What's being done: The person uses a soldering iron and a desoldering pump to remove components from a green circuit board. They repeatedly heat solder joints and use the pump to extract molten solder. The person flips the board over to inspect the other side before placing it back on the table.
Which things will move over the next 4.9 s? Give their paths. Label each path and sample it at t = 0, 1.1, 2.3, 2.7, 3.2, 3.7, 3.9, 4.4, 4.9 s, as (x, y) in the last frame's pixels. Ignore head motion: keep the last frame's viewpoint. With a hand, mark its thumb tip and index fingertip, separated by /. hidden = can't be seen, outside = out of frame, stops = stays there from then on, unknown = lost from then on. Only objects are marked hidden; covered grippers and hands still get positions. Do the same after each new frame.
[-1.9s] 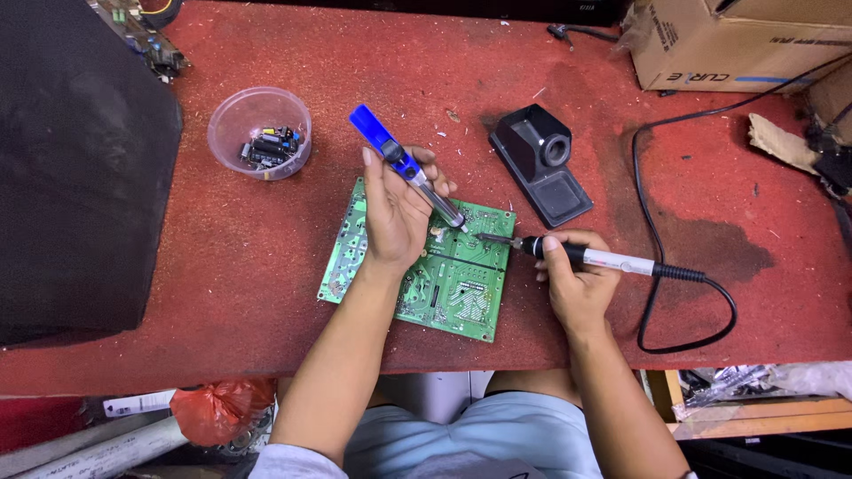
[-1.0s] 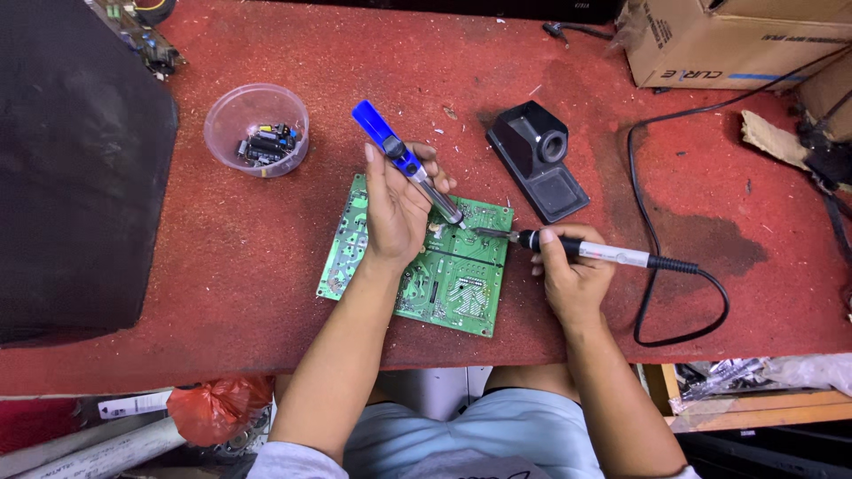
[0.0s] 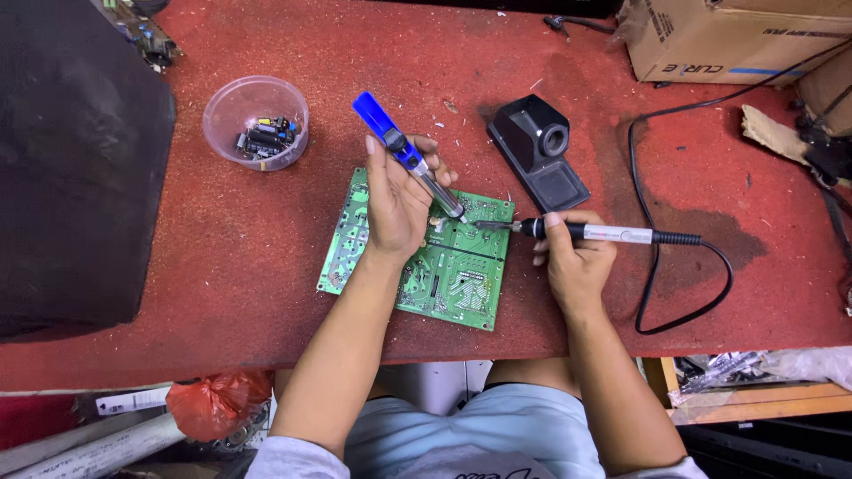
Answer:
blue and silver desoldering pump: (409, 156) (408, 156) (419, 156) (454, 168) (410, 154) (411, 155) (412, 155) (389, 182) (393, 177)
white and black soldering iron: (587, 232) (586, 221) (592, 226) (608, 229) (588, 231) stops
left hand: (368, 145)/(431, 145) (367, 145)/(430, 145) (416, 151)/(443, 149) (473, 178)/(485, 163) (410, 147)/(428, 126) (405, 147)/(428, 129) (395, 145)/(433, 134) (316, 164)/(394, 197) (360, 150)/(381, 118)
right hand: (550, 215)/(553, 219) (555, 205)/(555, 212) (563, 210)/(563, 214) (582, 209)/(580, 215) (553, 215)/(555, 218) stops

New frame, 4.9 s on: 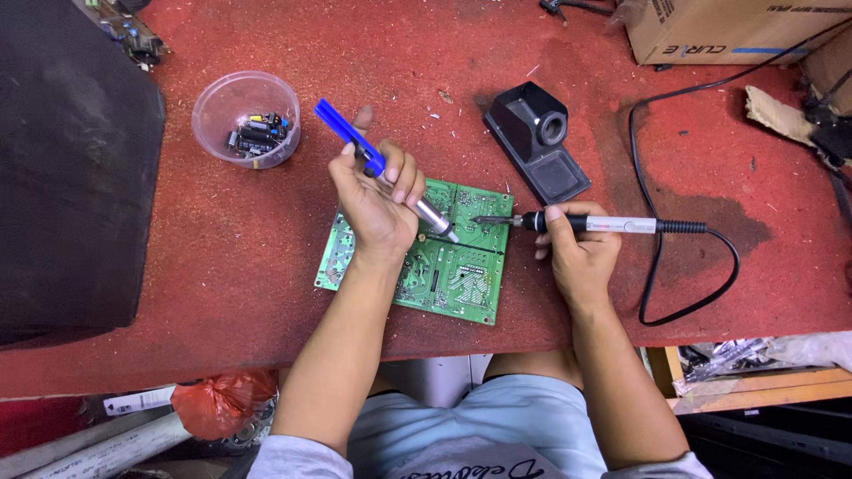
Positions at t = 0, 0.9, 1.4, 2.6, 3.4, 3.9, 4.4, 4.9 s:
blue and silver desoldering pump: (386, 172) (388, 155) (401, 156) (414, 158) (426, 158) (382, 174) (383, 166) (385, 152)
white and black soldering iron: (588, 224) (551, 285) (534, 300) (573, 274) (578, 267) (577, 262) (573, 258) (580, 244)
left hand: (351, 144)/(371, 111) (357, 143)/(392, 122) (380, 149)/(415, 129) (399, 155)/(434, 136) (438, 155)/(447, 132) (299, 148)/(378, 175) (345, 137)/(362, 108) (353, 134)/(380, 112)
right hand: (550, 209)/(555, 209) (508, 256)/(516, 255) (499, 270)/(501, 266) (529, 246)/(537, 244) (532, 241)/(540, 240) (533, 240)/(540, 238) (531, 236)/(538, 235) (541, 226)/(544, 224)

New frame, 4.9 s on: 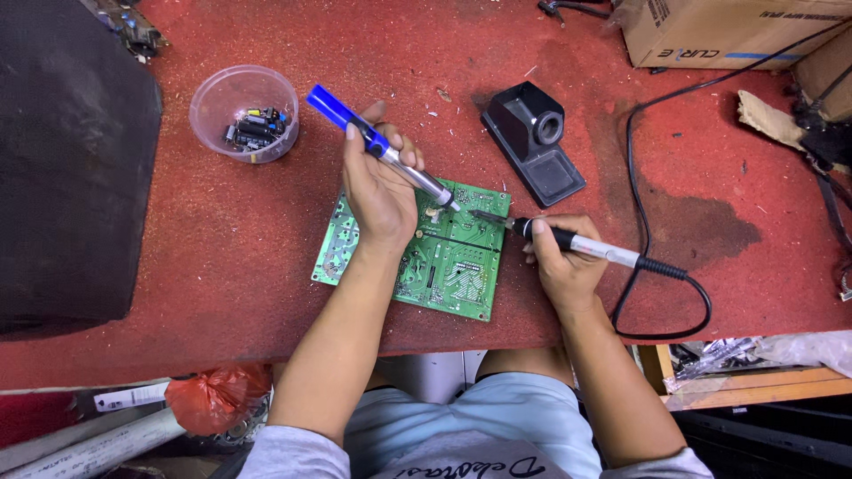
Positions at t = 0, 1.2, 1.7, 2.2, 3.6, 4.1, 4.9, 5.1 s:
blue and silver desoldering pump: (383, 148) (384, 149) (385, 148) (388, 148) (406, 148) stops
left hand: (352, 130)/(379, 108) (355, 131)/(384, 111) (354, 131)/(383, 110) (358, 132)/(386, 112) (386, 138)/(414, 117) stops
right hand: (537, 224)/(540, 222) (534, 225)/(540, 222) (540, 216)/(543, 216) (536, 212)/(539, 216) (546, 209)/(548, 212) (548, 210)/(550, 213) (541, 212)/(545, 214) (541, 212)/(545, 213)

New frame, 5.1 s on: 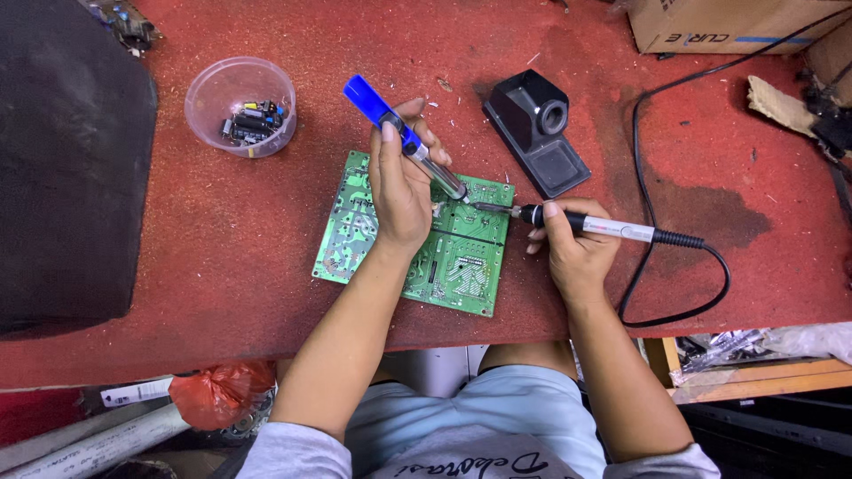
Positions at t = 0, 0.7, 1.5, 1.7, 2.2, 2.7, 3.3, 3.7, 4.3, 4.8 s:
blue and silver desoldering pump: (407, 140) (440, 142) (393, 133) (395, 132) (382, 167) (380, 160) (383, 144) stops
white and black soldering iron: (586, 224) (610, 224) (588, 226) (587, 226) (587, 227) (586, 226) (573, 245) (574, 244) stops
left hand: (387, 130)/(418, 107) (452, 144)/(461, 119) (387, 121)/(387, 90) (391, 122)/(393, 91) (294, 133)/(373, 170) (343, 126)/(355, 92) (345, 124)/(371, 91) stops
right hand: (545, 204)/(550, 205) (576, 200)/(576, 204) (551, 206)/(553, 214) (549, 205)/(551, 214) (543, 207)/(549, 209) (538, 207)/(545, 209) (530, 223)/(538, 220) (534, 223)/(542, 220) stops

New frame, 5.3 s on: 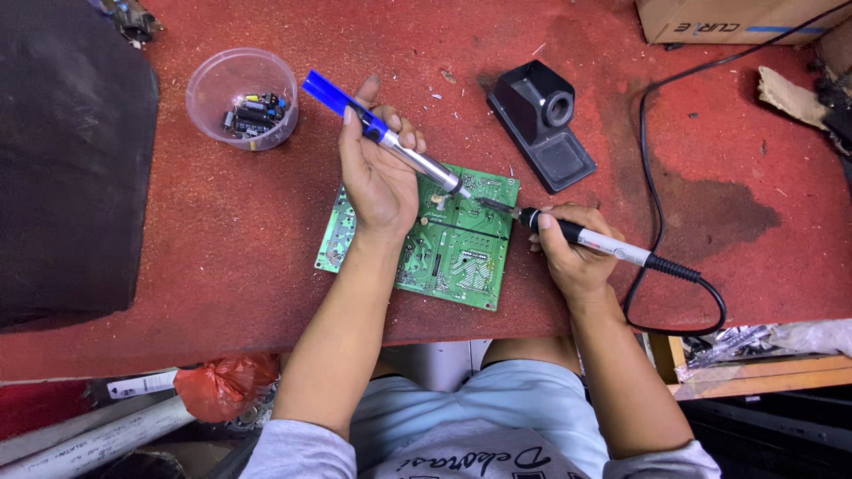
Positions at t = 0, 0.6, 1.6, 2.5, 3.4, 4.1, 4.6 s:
blue and silver desoldering pump: (386, 134) (387, 135) (386, 134) (407, 132) (439, 136) (400, 127) (397, 128)
white and black soldering iron: (584, 237) (585, 237) (584, 237) (585, 237) (605, 237) (585, 238) (588, 237)
left hand: (350, 116)/(376, 85) (351, 116)/(377, 84) (350, 116)/(377, 84) (401, 129)/(407, 92) (451, 143)/(454, 103) (392, 119)/(389, 80) (389, 119)/(388, 81)
right hand: (543, 214)/(548, 215) (543, 215)/(548, 213) (541, 214)/(546, 214) (543, 215)/(548, 214) (555, 213)/(565, 211) (540, 216)/(550, 214) (544, 214)/(551, 214)

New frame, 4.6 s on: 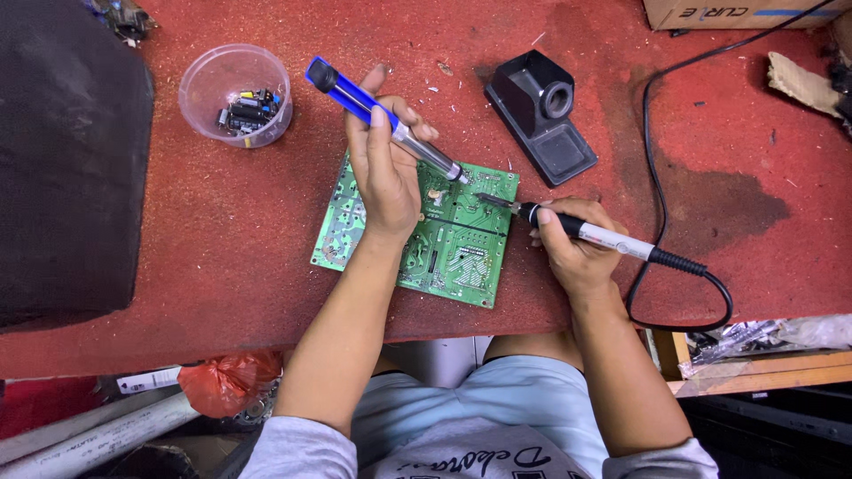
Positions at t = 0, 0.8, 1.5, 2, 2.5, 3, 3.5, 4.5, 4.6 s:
blue and silver desoldering pump: (387, 122) (392, 128) (385, 156) (386, 146) (386, 143) (387, 138) (387, 133) (402, 130) (408, 131)
left hand: (378, 114)/(378, 74) (349, 113)/(401, 94) (348, 109)/(357, 67) (337, 107)/(367, 73) (336, 109)/(367, 75) (336, 109)/(366, 77) (349, 110)/(375, 77) (387, 119)/(399, 83) (395, 122)/(407, 86)

